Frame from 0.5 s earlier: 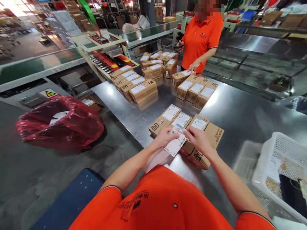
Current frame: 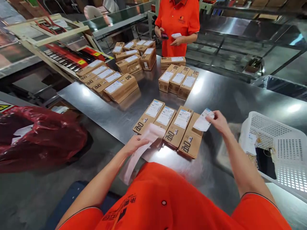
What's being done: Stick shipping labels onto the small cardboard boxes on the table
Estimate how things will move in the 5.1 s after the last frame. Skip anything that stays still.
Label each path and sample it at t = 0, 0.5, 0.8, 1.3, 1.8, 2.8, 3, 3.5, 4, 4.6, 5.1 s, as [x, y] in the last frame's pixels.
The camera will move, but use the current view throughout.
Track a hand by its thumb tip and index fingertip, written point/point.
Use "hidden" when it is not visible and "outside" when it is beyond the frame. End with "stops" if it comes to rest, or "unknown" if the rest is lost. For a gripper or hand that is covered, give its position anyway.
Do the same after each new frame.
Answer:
white label backing strip: [140, 150] [158, 136] [165, 130] [149, 122] [112, 120] [151, 154] [154, 163] [153, 162] [161, 149] [156, 152] [142, 152]
white shipping label: [203, 120] [195, 123] [197, 127] stops
right hand: [207, 117]/[211, 115] [194, 121]/[196, 116] [185, 130]/[190, 121] [150, 135]/[146, 126] [111, 163]/[115, 155] [157, 140]/[159, 143] [157, 152]/[158, 153] [163, 146]/[166, 150] [167, 131]/[166, 130] [176, 128]/[178, 131] [182, 125]/[183, 129]

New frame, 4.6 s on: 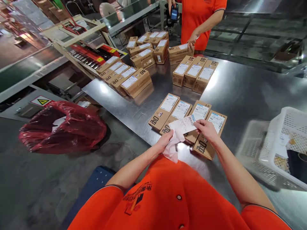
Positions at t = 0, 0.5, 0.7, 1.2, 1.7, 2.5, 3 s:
white label backing strip: [172, 146] [158, 145] [153, 145] hidden hidden hidden [187, 135]
white shipping label: [183, 125] [188, 124] [190, 122] [199, 114] [194, 110] [197, 115] [195, 115]
right hand: [193, 123]/[194, 126] [199, 120]/[200, 124] [201, 118]/[201, 122] [211, 113]/[209, 111] [200, 106]/[200, 101] [201, 121]/[199, 119] [198, 116]/[197, 113]

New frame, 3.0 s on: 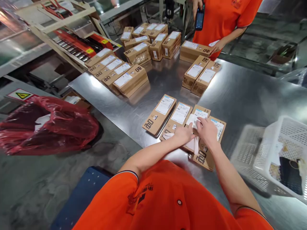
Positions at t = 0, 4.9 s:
white label backing strip: [185, 142] [100, 86]
small cardboard box: [98, 57] [83, 52]
small cardboard box: [103, 64] [117, 84]
small cardboard box: [109, 69] [132, 92]
small cardboard box: [116, 74] [139, 90]
small cardboard box: [130, 80] [164, 100]
left hand: [196, 136]/[190, 124] [109, 78]/[113, 85]
right hand: [197, 122]/[196, 119] [165, 92]/[174, 95]

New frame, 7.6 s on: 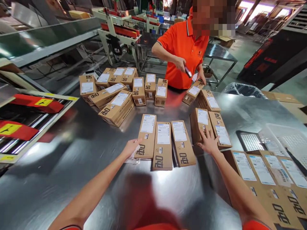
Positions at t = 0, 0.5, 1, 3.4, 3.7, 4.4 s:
small cardboard box: [146, 135] [158, 132] [169, 129] [173, 127] stops
small cardboard box: [163, 145] [180, 139] [181, 141] [181, 141] [181, 141] hidden
small cardboard box: [182, 142] [195, 135] [197, 136] [197, 136] [197, 136] hidden
small cardboard box: [202, 127] [210, 129] [210, 129] [210, 129] [210, 129] hidden
right hand: [198, 143]/[199, 132] [190, 152]/[189, 144] [161, 113]/[163, 109] unknown

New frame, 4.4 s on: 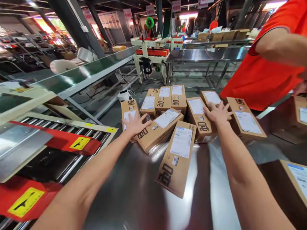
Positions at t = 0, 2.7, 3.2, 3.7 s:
small cardboard box: [200, 119] hidden hidden outside
small cardboard box: [245, 119] hidden hidden outside

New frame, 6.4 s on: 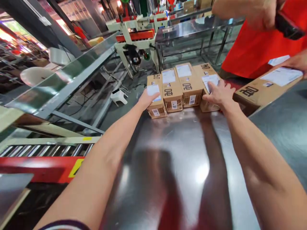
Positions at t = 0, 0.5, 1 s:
small cardboard box: hidden [122, 189] [119, 198]
small cardboard box: [171, 89] [153, 175] [153, 189]
small cardboard box: [189, 84] [181, 163] [183, 176]
small cardboard box: [209, 85] [245, 211] [245, 211]
small cardboard box: [269, 86] [269, 86] [303, 122]
right hand: [203, 96]/[212, 85] [232, 154]/[235, 140] [291, 139]/outside

